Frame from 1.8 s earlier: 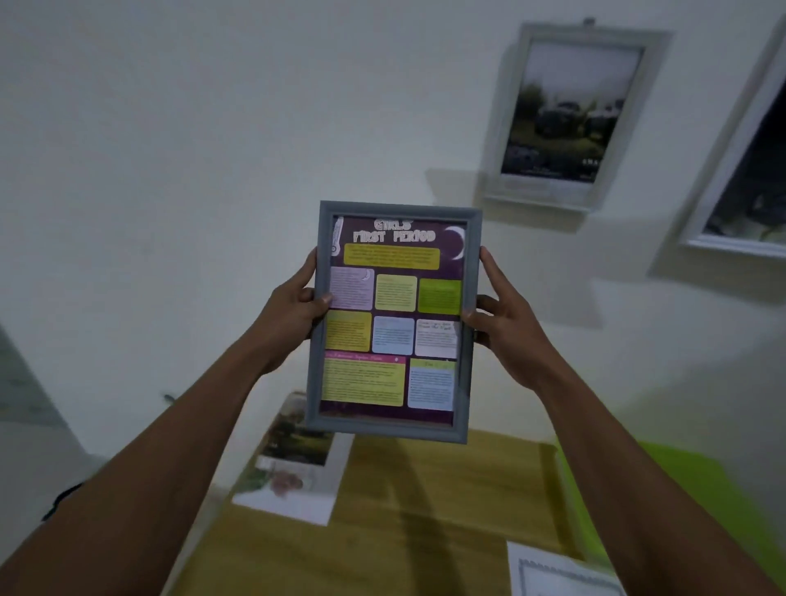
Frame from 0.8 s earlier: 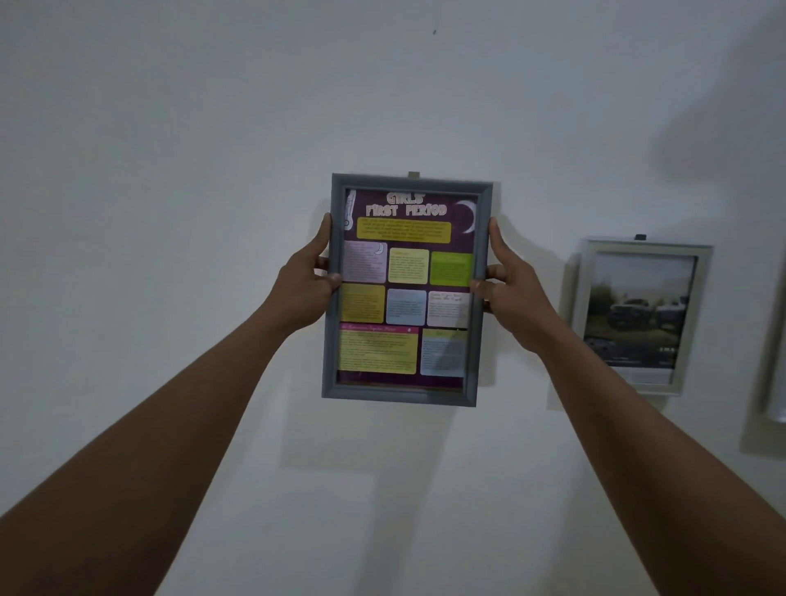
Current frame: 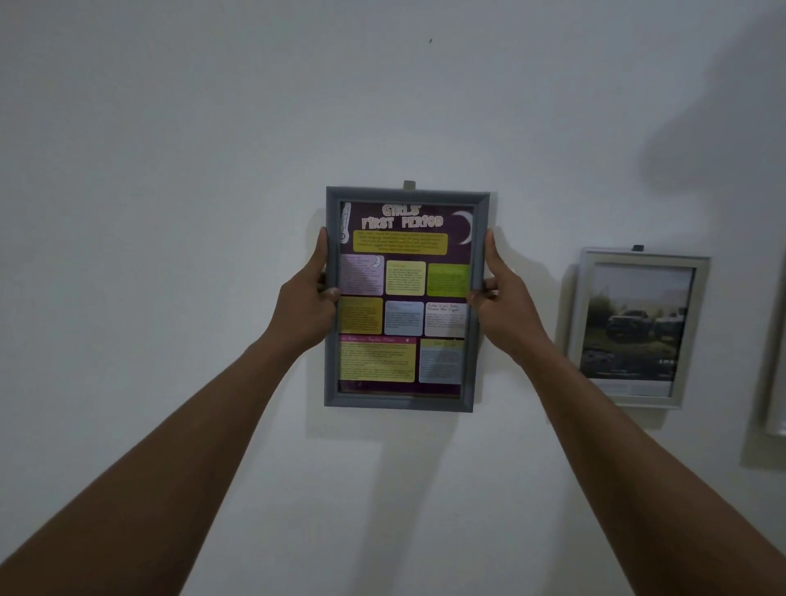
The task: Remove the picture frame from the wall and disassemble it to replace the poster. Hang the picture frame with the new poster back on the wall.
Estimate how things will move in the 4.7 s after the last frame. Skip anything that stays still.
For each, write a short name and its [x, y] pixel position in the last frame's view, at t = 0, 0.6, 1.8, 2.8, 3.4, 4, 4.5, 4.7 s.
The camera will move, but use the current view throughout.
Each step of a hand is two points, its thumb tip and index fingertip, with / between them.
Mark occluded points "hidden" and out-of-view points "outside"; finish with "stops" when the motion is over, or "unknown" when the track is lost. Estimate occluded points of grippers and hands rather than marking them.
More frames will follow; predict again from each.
small white picture frame with gray back: [636, 328] [636, 328] [636, 328] [639, 330] [669, 361] outside outside outside
truck poster with pale sky: [636, 329] [636, 329] [636, 329] [639, 330] [669, 361] outside outside outside
left hand: [337, 286]/[321, 225] [342, 292]/[320, 234] [471, 308]/[458, 285] [589, 347]/[582, 326] [608, 379]/[596, 314] outside outside outside
right hand: [467, 290]/[490, 230] [471, 298]/[493, 256] [550, 321]/[559, 300] [681, 356]/[690, 328] [720, 389]/[738, 327] outside outside outside

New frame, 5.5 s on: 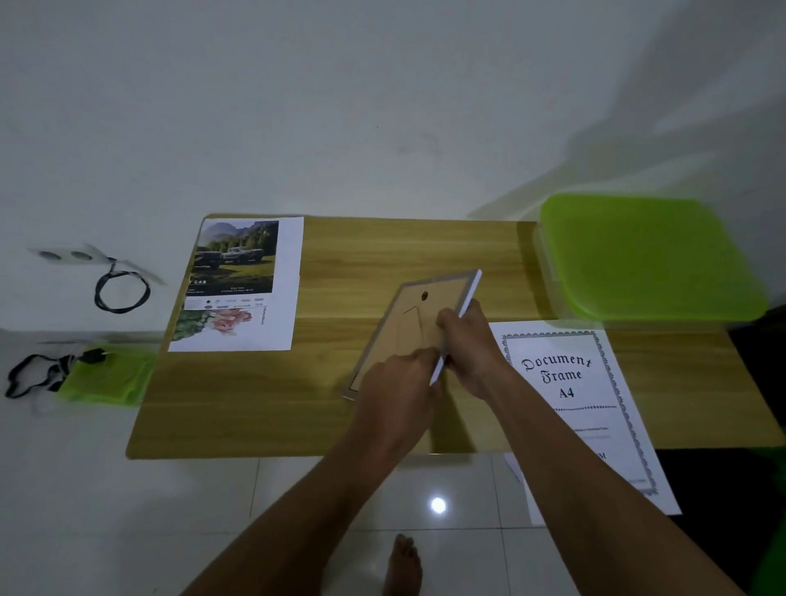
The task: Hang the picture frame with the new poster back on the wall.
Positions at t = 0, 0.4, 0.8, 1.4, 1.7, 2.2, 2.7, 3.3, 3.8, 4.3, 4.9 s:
small white picture frame with gray back: [411, 334] [420, 349] [404, 339] [398, 337] [398, 336] [399, 336] [398, 334] [397, 334] [399, 333] [394, 329] [389, 331]
brown backing board with stand: [410, 332] [420, 348] [404, 338] [398, 336] [399, 336] [400, 336] [398, 334] [397, 327] [468, 276] [475, 267] [478, 266]
left hand: [434, 371]/[439, 355] [376, 358]/[366, 319] [370, 362]/[359, 316] [374, 400]/[351, 328] [374, 399]/[352, 327] [373, 398]/[352, 326] [374, 397]/[351, 324] [375, 395]/[348, 322] [387, 390]/[352, 317] [386, 387]/[347, 312] [373, 395]/[348, 319]
right hand: [442, 319]/[439, 308] [454, 326]/[463, 317] [439, 328]/[443, 322] [408, 398]/[406, 392] [405, 399]/[400, 397] [412, 411]/[400, 390] [408, 399]/[403, 376] [398, 334]/[418, 318] [472, 279]/[492, 269] [484, 278]/[491, 266] [405, 366]/[418, 337]

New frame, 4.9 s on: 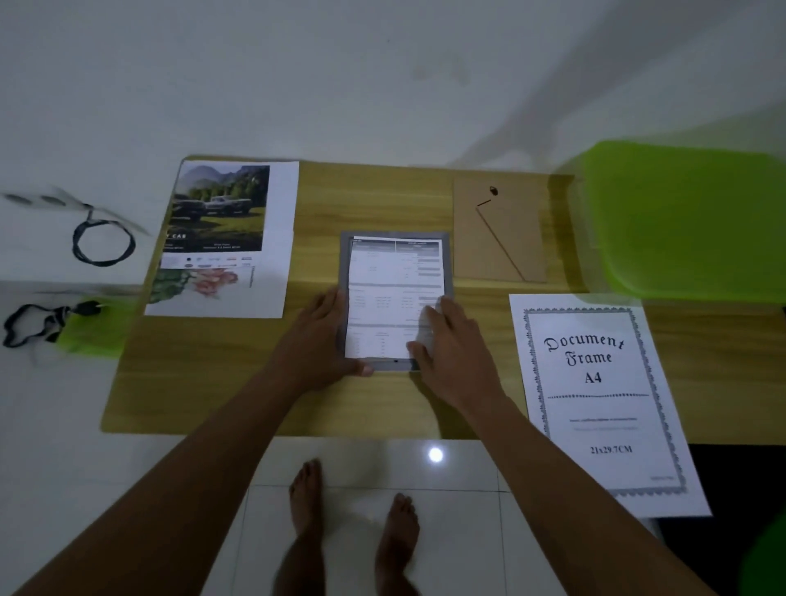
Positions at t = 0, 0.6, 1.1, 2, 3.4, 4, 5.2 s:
truck poster with pale sky: [394, 299] [391, 298] [392, 299] [374, 286] [452, 288] [566, 367] [583, 374]
left hand: [375, 374]/[349, 285] [372, 369]/[346, 286] [367, 371]/[343, 285] [367, 341]/[343, 284] [419, 274]/[427, 262] [553, 370]/[545, 332] [329, 311]/[307, 287]
right hand: [413, 342]/[428, 309] [398, 329]/[430, 294] [381, 322]/[431, 287] [373, 307]/[410, 273] [525, 305]/[524, 276] [643, 397]/[639, 368] [400, 290]/[405, 270]

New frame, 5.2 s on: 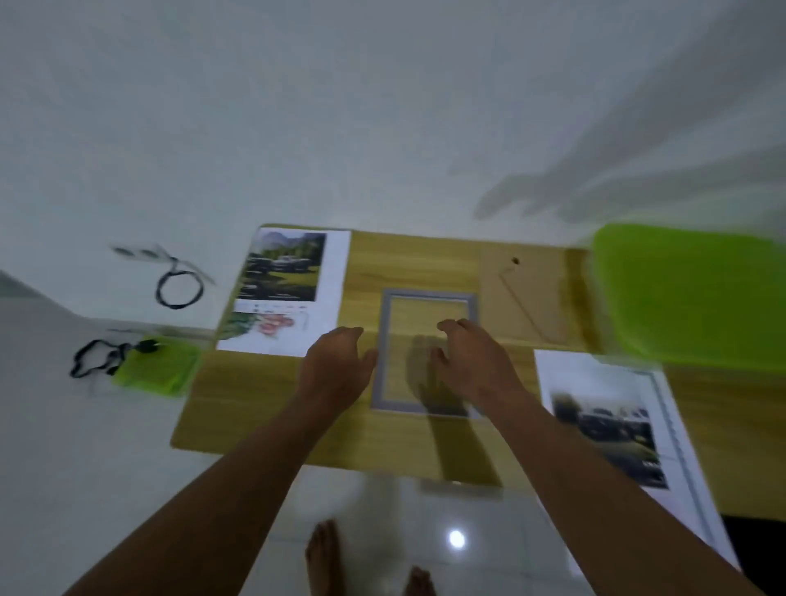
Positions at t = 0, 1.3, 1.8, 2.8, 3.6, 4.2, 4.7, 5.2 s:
brown backing board with stand: [522, 295] [522, 295] [522, 295] [522, 295] [522, 295] [522, 295] [521, 291] [512, 270]
truck poster with mountains and forest: [281, 270] [281, 265] [299, 253] [428, 340] [431, 349] stops
left hand: [373, 354]/[356, 334] [263, 287]/[250, 267] [256, 266]/[256, 249] [379, 346]/[377, 317] [411, 360]/[395, 322] [406, 353]/[396, 317] [403, 410]/[377, 326] [403, 410]/[378, 325]
right hand: [434, 339]/[439, 324] [307, 273]/[304, 258] [333, 261]/[339, 249] [456, 326]/[470, 302] [442, 348]/[460, 324] [435, 348]/[456, 327] [517, 294]/[534, 290] [509, 268]/[537, 260]

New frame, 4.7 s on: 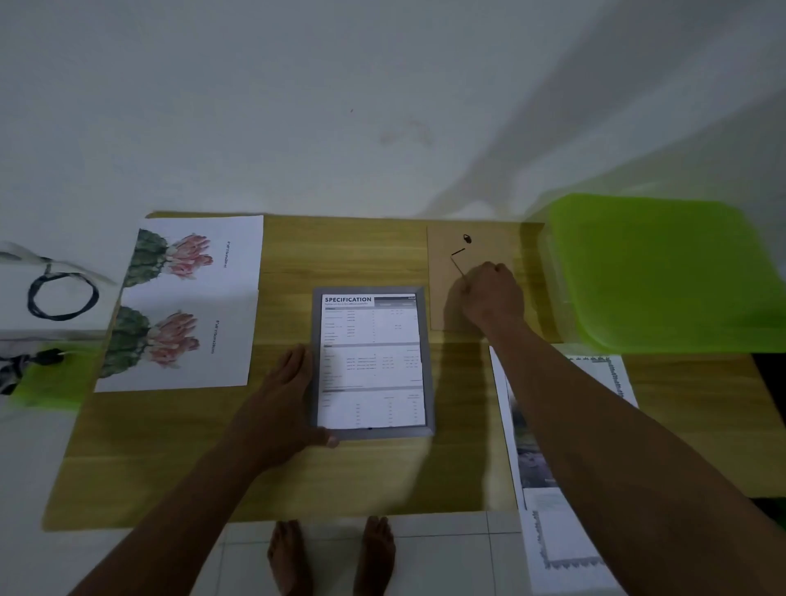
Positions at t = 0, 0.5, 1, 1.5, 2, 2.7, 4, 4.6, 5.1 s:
small white picture frame with gray back: [371, 360] [373, 361] [368, 361] [370, 360] [371, 361] [372, 361] [372, 359] [369, 351] [364, 328]
brown backing board with stand: [472, 276] [460, 259] [382, 360] [369, 360] [369, 362] [370, 362] [370, 362] [368, 353] [363, 331]
left hand: [342, 441]/[304, 340] [341, 442]/[305, 339] [335, 443]/[309, 340] [334, 441]/[307, 343] [333, 443]/[309, 345] [335, 442]/[312, 344] [342, 438]/[306, 344] [344, 387]/[311, 349] [331, 381]/[298, 312]
right hand: [467, 282]/[485, 275] [455, 259]/[487, 248] [377, 356]/[400, 343] [367, 361]/[391, 344] [365, 408]/[380, 358] [360, 412]/[382, 358] [372, 389]/[388, 365] [407, 381]/[424, 342] [406, 355]/[428, 322]

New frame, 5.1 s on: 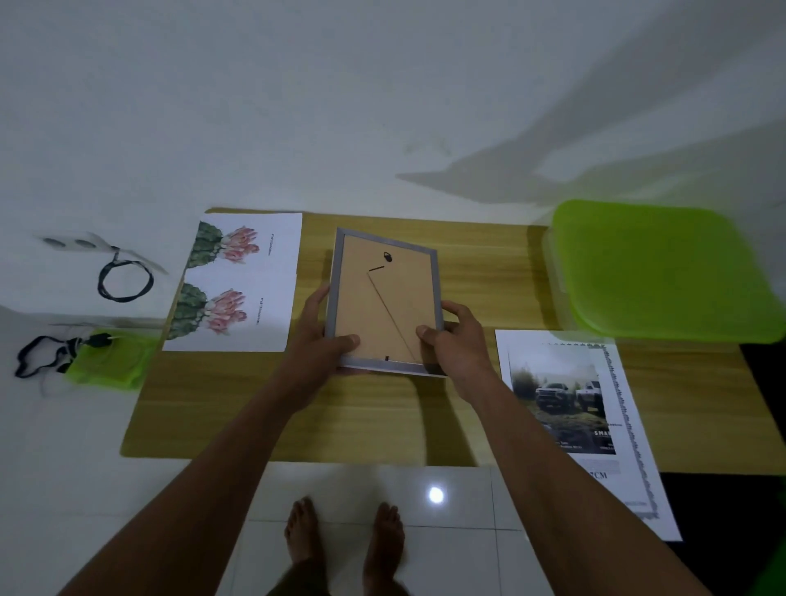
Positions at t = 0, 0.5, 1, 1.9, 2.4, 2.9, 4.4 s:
small white picture frame with gray back: [387, 304] [417, 269] [415, 322] outside hidden hidden hidden
truck poster with mountains and forest: hidden hidden [415, 321] outside hidden hidden hidden
left hand: [359, 341]/[334, 285] [383, 353]/[397, 296] [350, 306]/[341, 262] outside unknown
right hand: [422, 326]/[441, 302] [403, 264]/[420, 265] [475, 303]/[470, 269] outside unknown

